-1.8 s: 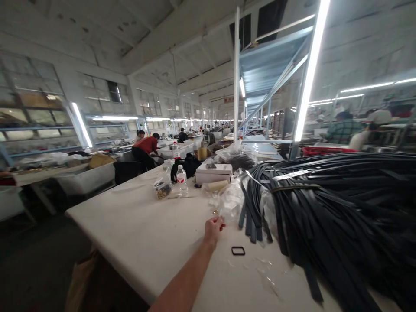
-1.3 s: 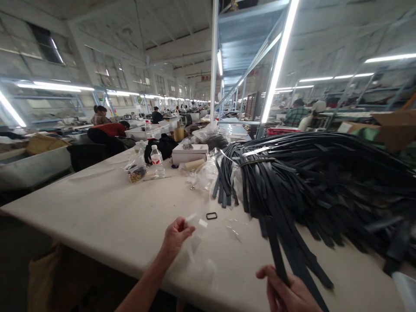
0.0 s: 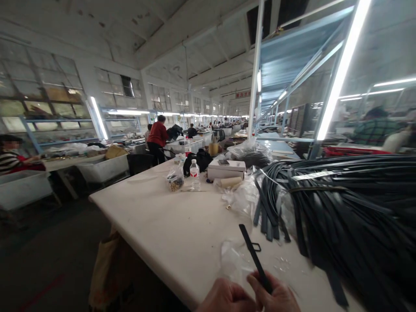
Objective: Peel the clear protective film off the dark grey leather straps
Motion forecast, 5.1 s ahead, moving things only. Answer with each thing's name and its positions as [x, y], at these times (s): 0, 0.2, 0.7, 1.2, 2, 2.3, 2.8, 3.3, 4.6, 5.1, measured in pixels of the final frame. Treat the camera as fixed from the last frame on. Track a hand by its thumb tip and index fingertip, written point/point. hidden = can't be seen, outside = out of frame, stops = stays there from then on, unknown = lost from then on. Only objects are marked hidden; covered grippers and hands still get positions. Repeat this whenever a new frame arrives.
dark grey leather strap: [257, 264] [283, 286] outside outside outside outside outside outside outside outside
clear plastic film strip: [233, 262] [232, 264] [240, 283] [239, 282] [243, 285] [246, 282] [246, 283] [244, 282] [221, 256] [210, 247]
left hand: [256, 305]/outside [246, 285]/[247, 298] outside outside outside outside outside outside outside/[226, 311] outside/[219, 307]
right hand: [246, 272]/[248, 281] [273, 277]/[258, 276] outside outside outside outside outside outside unknown

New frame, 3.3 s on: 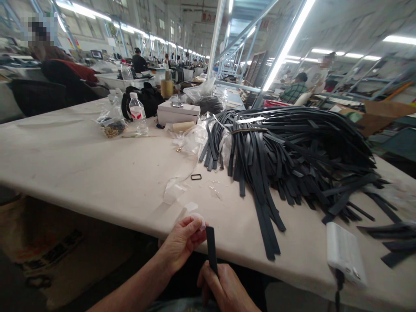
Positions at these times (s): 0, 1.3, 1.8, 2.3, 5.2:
dark grey leather strap: [212, 256] [165, 233] [157, 226] [146, 232] [166, 228]
clear plastic film strip: [182, 201] [162, 188] [152, 183] [124, 187] [166, 182]
left hand: [202, 220]/[199, 224] [163, 227]/[165, 223] [154, 228]/[159, 222] [143, 232]/[146, 226] [178, 209]/[185, 213]

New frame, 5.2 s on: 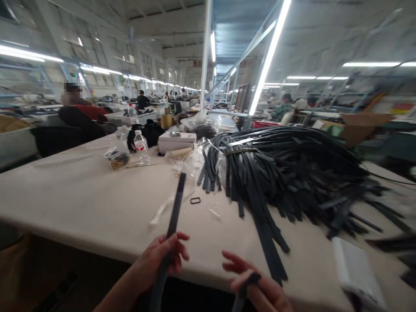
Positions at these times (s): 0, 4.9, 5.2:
clear plastic film strip: hidden [178, 197] [167, 218]
left hand: [177, 234]/[184, 238] [170, 202]/[170, 202] [171, 199]/[167, 203]

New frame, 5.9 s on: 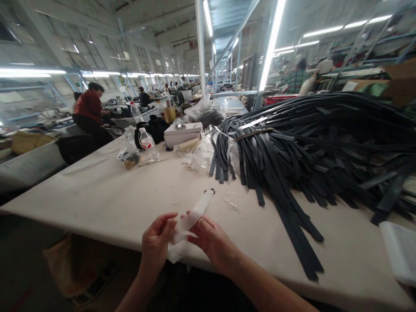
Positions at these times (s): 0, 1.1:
clear plastic film strip: [190, 221] [229, 201]
left hand: [176, 220]/[175, 216] [192, 260]/[198, 249]
right hand: [197, 220]/[186, 217] [225, 178]/[222, 186]

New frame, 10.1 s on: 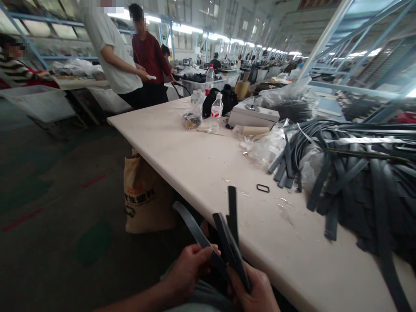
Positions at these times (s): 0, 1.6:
left hand: [213, 243]/[215, 249] [207, 236]/[211, 233]
right hand: [222, 261]/[223, 278] [238, 270]/[235, 281]

